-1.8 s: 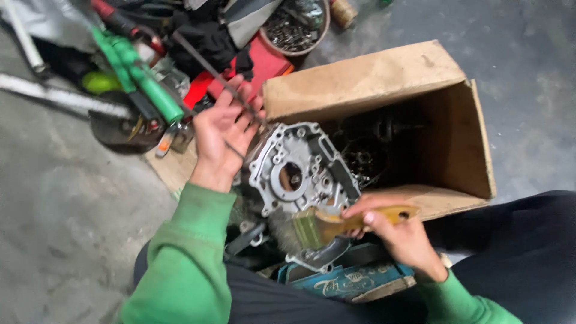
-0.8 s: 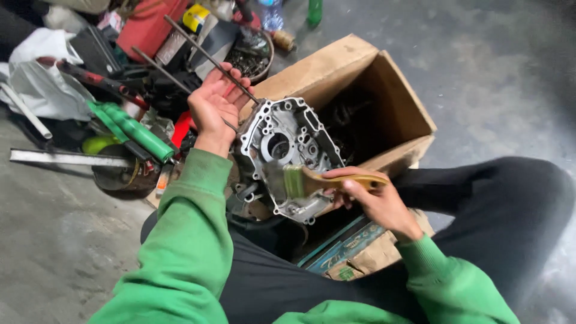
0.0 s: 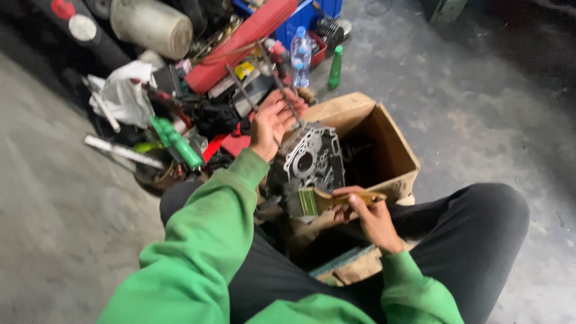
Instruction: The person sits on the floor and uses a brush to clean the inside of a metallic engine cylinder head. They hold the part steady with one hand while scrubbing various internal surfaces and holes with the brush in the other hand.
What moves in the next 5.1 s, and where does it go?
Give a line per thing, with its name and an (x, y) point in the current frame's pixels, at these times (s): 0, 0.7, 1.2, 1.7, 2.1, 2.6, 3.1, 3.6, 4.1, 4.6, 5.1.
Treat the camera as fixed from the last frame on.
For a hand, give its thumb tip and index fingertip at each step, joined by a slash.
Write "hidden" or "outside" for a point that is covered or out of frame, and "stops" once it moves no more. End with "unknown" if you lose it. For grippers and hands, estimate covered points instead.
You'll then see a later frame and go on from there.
silver engine casing with long studs: (308, 167) (304, 165) (314, 170) (337, 170) (337, 180) (333, 166) (328, 160) (317, 157) (322, 159) (326, 157) (331, 157)
wooden-handled paintbrush: (335, 200) (340, 198) (356, 209) (362, 195) (368, 206) (381, 202) (370, 203) (364, 212) (359, 207) (353, 210) (367, 217)
left hand: (282, 101)/(293, 93) (288, 112)/(289, 101) (282, 114)/(293, 99) (285, 113)/(298, 102) (321, 124)/(336, 121) (300, 111)/(316, 103) (299, 109)/(311, 100) (308, 104)/(312, 98) (292, 114)/(298, 103) (295, 117)/(300, 104) (308, 115)/(314, 102)
right hand: (349, 196)/(331, 192) (358, 199)/(345, 194) (377, 220)/(361, 206) (375, 210)/(365, 195) (380, 209)/(366, 201) (402, 211)/(389, 200) (391, 211)/(377, 200) (383, 214)/(372, 205) (379, 213)/(366, 203) (366, 213)/(356, 206) (380, 213)/(369, 208)

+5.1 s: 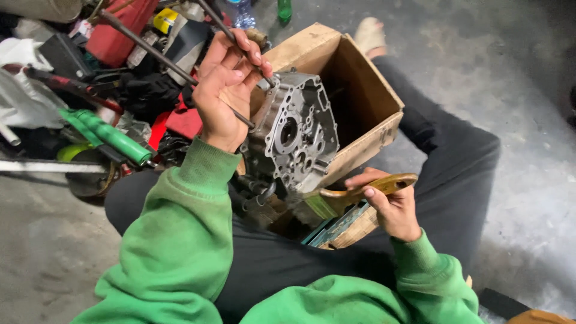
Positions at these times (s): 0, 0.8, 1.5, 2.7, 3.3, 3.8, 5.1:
silver engine casing with long studs: (290, 133) (280, 141) (273, 147) (259, 156) (259, 158) (263, 152) (290, 148)
wooden-handled paintbrush: (351, 195) (345, 181) (354, 173) (381, 119) (367, 132) (390, 114) (349, 137)
left hand: (239, 77)/(244, 53) (235, 78)/(239, 54) (249, 84)/(244, 57) (257, 90)/(274, 65) (263, 98)/(281, 64) (260, 94)/(282, 61) (246, 82)/(265, 50)
right hand: (367, 188)/(352, 182) (364, 189)/(351, 174) (379, 182)/(364, 167) (396, 118)/(387, 109) (375, 124)/(369, 119) (405, 104)/(398, 104) (352, 144)/(347, 132)

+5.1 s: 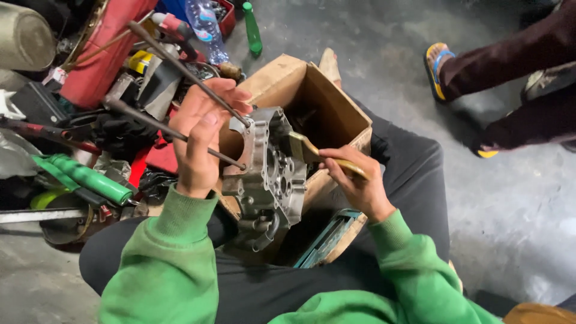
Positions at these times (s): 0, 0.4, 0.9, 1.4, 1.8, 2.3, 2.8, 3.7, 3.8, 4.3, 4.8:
silver engine casing with long studs: (265, 173) (252, 176) (249, 179) (254, 177) (256, 166) (249, 165) (262, 168) (275, 168) (274, 167) (270, 167) (268, 164)
wooden-handled paintbrush: (322, 156) (320, 157) (311, 157) (321, 158) (325, 154) (321, 165) (317, 172) (316, 171) (317, 176) (320, 165) (318, 170)
left hand: (217, 117)/(233, 86) (229, 127)/(240, 95) (230, 132)/(244, 99) (226, 122)/(243, 93) (214, 111)/(229, 84) (200, 100)/(216, 84) (190, 104)/(209, 84) (200, 118)/(218, 93) (200, 118)/(218, 94) (207, 120)/(219, 95) (212, 121)/(221, 94)
right hand: (326, 162)/(320, 152) (323, 167)/(316, 152) (315, 172)/(303, 156) (324, 169)/(315, 154) (337, 155)/(326, 148) (335, 173)/(325, 165) (323, 178)/(317, 171) (320, 176)/(314, 168) (320, 175)/(315, 177) (328, 159)/(322, 162) (327, 169)/(319, 169)

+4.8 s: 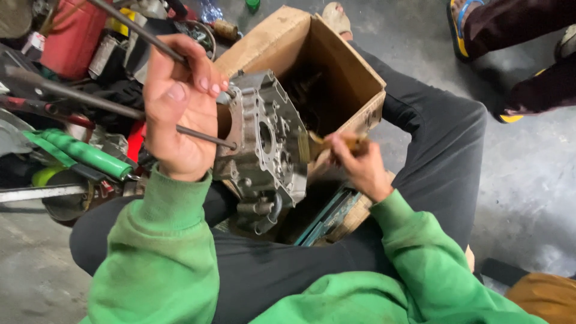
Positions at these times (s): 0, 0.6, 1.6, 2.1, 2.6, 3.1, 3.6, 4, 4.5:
wooden-handled paintbrush: (324, 144) (325, 159) (329, 165) (331, 164) (337, 161) (326, 165) (331, 138) (328, 129) (340, 113)
left hand: (186, 92)/(198, 55) (182, 88)/(197, 56) (183, 90)/(198, 57) (181, 89)/(196, 55) (178, 76)/(194, 56) (181, 77)/(191, 57) (189, 95)/(187, 70) (193, 95)/(184, 69) (195, 101)/(186, 74)
right hand: (334, 142)/(325, 142) (333, 148)/(324, 157) (336, 149)/(334, 163) (342, 146)/(337, 160) (343, 142)/(344, 153) (324, 172)/(322, 161) (331, 146)/(326, 138) (331, 130)/(330, 126) (338, 120)/(339, 112)

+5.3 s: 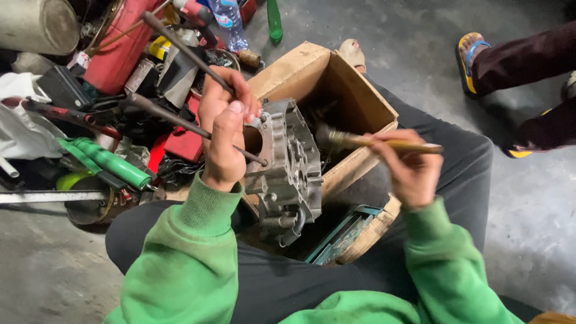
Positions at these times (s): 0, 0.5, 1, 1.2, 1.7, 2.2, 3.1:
wooden-handled paintbrush: (374, 142) (369, 186) (356, 112) (351, 124) (345, 121) (354, 143) (314, 186)
left hand: (240, 104)/(246, 87) (248, 105)/(248, 93) (247, 117)/(246, 96) (253, 118)/(249, 96) (248, 114)/(247, 92) (242, 106)/(242, 89) (245, 110)/(245, 93)
right hand: (368, 141)/(370, 138) (372, 199)/(373, 189) (364, 106)/(362, 106) (356, 123)/(358, 123) (344, 120)/(349, 117) (353, 139)/(357, 136) (323, 195)/(314, 188)

